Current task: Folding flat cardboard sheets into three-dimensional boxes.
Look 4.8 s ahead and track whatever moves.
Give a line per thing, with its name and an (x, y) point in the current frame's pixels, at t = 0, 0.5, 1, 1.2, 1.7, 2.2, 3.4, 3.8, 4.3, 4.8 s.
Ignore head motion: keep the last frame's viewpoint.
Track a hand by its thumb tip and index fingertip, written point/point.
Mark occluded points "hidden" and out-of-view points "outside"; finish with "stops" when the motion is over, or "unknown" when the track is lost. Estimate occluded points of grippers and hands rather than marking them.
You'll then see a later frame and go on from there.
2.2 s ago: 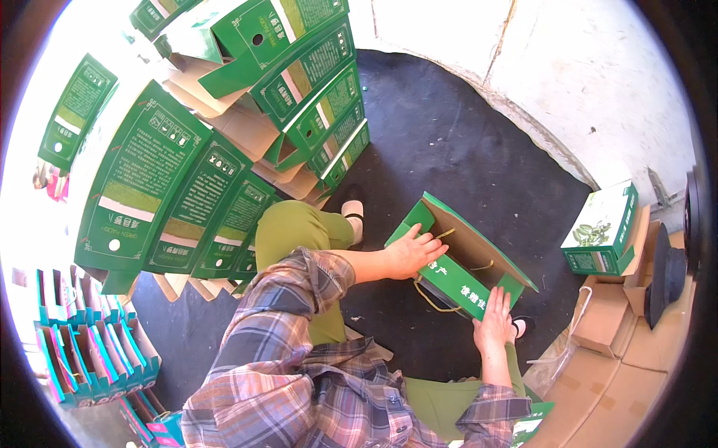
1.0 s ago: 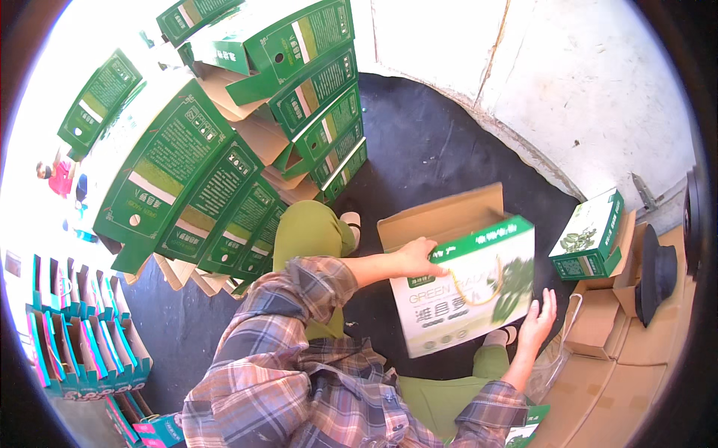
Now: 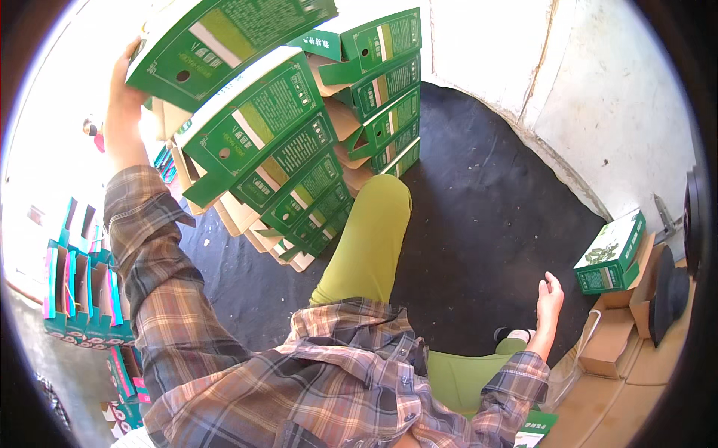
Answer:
green and white cardboard gift box: (230, 39) (223, 62) (213, 65) (212, 63) (211, 70) (345, 57) stops
green and white cardboard gift box: (534, 431) (534, 431) (534, 431) (534, 431) (534, 431) (534, 431) outside (468, 446) (488, 445) (518, 446)
left hand: (137, 40)/(151, 38) (143, 72)/(153, 65) (131, 79)/(140, 75) (133, 77)/(143, 75) (131, 85)/(138, 85) (301, 51)/(300, 25) (442, 268)/(459, 260) (441, 267)/(457, 259) (442, 269)/(459, 262) (445, 271)/(463, 263)

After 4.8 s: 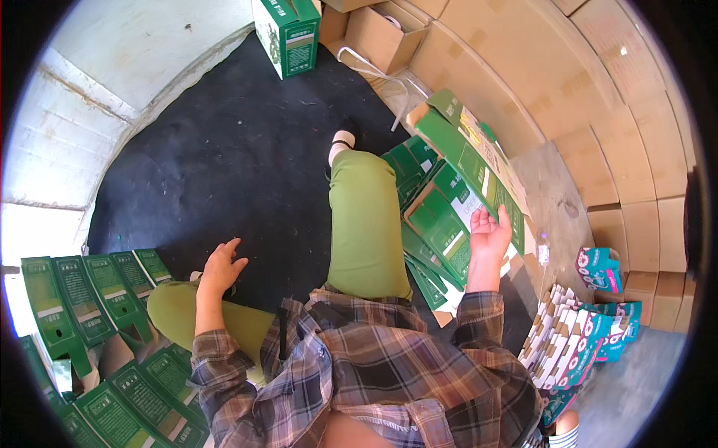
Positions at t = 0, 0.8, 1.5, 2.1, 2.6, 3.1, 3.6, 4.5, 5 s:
green and white cardboard gift box: (471, 162) (270, 107) (194, 224) (155, 236) (173, 227) (189, 229) (201, 215) (174, 218) (179, 224)
left hand: (244, 259)/(237, 236) (188, 239)/(179, 226) (106, 273)/(105, 270) (110, 267)/(117, 258) (134, 260)/(136, 249) (165, 267)/(160, 259) (179, 275)/(170, 259) (139, 256)/(133, 250) (151, 257)/(127, 229)
right hand: (505, 203)/(497, 200) (350, 156)/(352, 128) (282, 188)/(274, 184) (308, 150)/(300, 136) (304, 131)/(318, 98) (279, 149)/(314, 99) (287, 145)/(315, 98) (305, 156)/(283, 122) (304, 163)/(287, 133)

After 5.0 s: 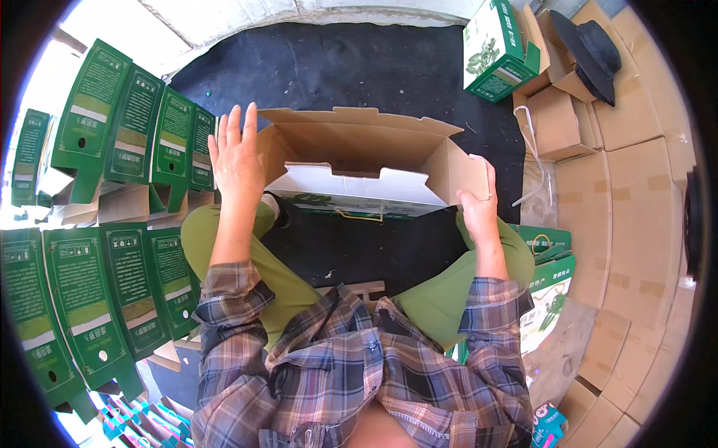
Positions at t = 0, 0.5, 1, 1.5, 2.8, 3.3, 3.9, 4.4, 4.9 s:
green and white cardboard gift box: (361, 166) (362, 168) (359, 175) (351, 177) (359, 172) (357, 173) (362, 206) (373, 153) (368, 178)
left hand: (252, 147)/(252, 102) (245, 142)/(259, 102) (304, 205)/(300, 159) (301, 190)/(300, 153) (325, 205)/(324, 168) (320, 178)/(312, 147) (269, 149)/(289, 154) (273, 159)/(285, 161) (286, 173)/(289, 167)
right hand: (464, 191)/(472, 155) (465, 196)/(473, 160) (463, 192)/(476, 156) (426, 196)/(430, 174) (416, 205)/(416, 174) (426, 183)/(436, 158) (447, 187)/(438, 192) (467, 169)/(459, 167) (448, 190)/(445, 181)

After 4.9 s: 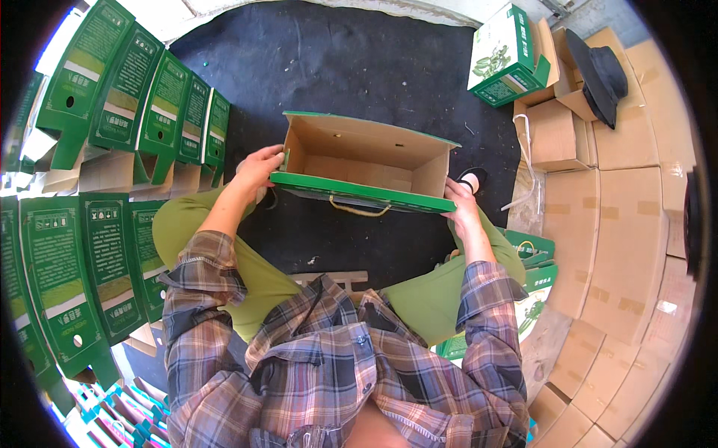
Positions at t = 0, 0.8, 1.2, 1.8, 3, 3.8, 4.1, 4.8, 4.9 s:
left hand: (282, 152)/(284, 146) (298, 172)/(297, 144) (296, 169)/(299, 148) (302, 197)/(312, 158) (304, 196)/(317, 155) (329, 198)/(332, 163) (338, 184)/(325, 158) unknown
right hand: (443, 187)/(441, 178) (450, 172)/(444, 164) (418, 212)/(427, 176) (419, 214)/(424, 176) (419, 214)/(419, 172) (430, 197)/(434, 160) (448, 176)/(460, 147) (446, 165)/(450, 145) (443, 168)/(446, 148)

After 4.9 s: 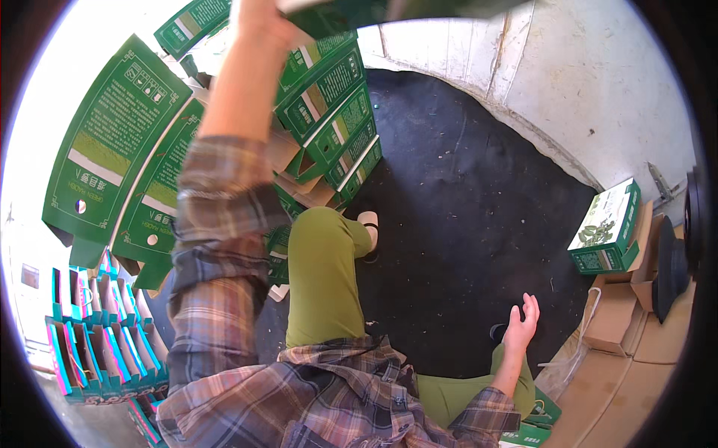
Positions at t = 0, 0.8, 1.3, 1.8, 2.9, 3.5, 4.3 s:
green and white cardboard gift box: (387, 11) (248, 7) (248, 9) (249, 11) (411, 8) stops
left hand: outside (189, 4)/(195, 7) (189, 2)/(192, 7) (191, 1)/(191, 6) (401, 254)/(420, 242) (425, 251)/(439, 243) (448, 294)/(464, 293)
right hand: (516, 306)/(527, 292) (497, 302)/(508, 286) (497, 302)/(507, 286) (495, 302)/(506, 286) (484, 299)/(498, 285) (544, 374)/(556, 373) (453, 409)/(474, 412)

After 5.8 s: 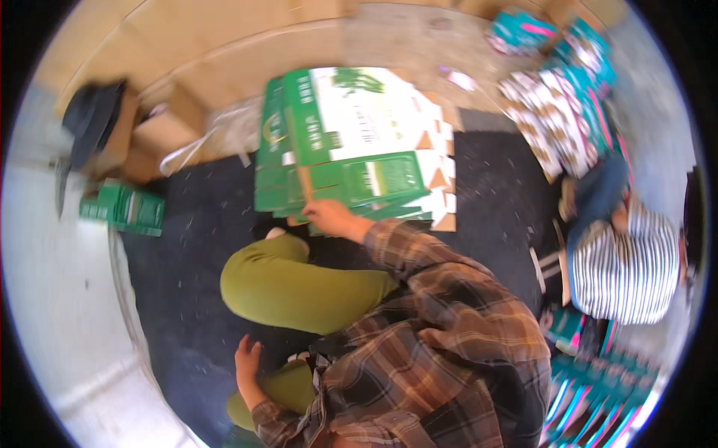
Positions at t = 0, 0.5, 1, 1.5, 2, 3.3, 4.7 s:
green and white cardboard gift box: (361, 134) (352, 136) (367, 132) (362, 136) (353, 118) (147, 318) (199, 330)
left hand: (258, 341)/(247, 332) (273, 363)/(259, 356) (273, 364)/(258, 356) (272, 356)/(257, 348) (269, 350)/(253, 340) (191, 408)/(191, 405) (195, 397)/(194, 390)
right hand: (309, 214)/(305, 211) (321, 206)/(309, 197) (376, 202)/(378, 197) (393, 181)/(390, 188) (381, 138)/(375, 141) (170, 276)/(165, 271) (180, 247)/(175, 216)

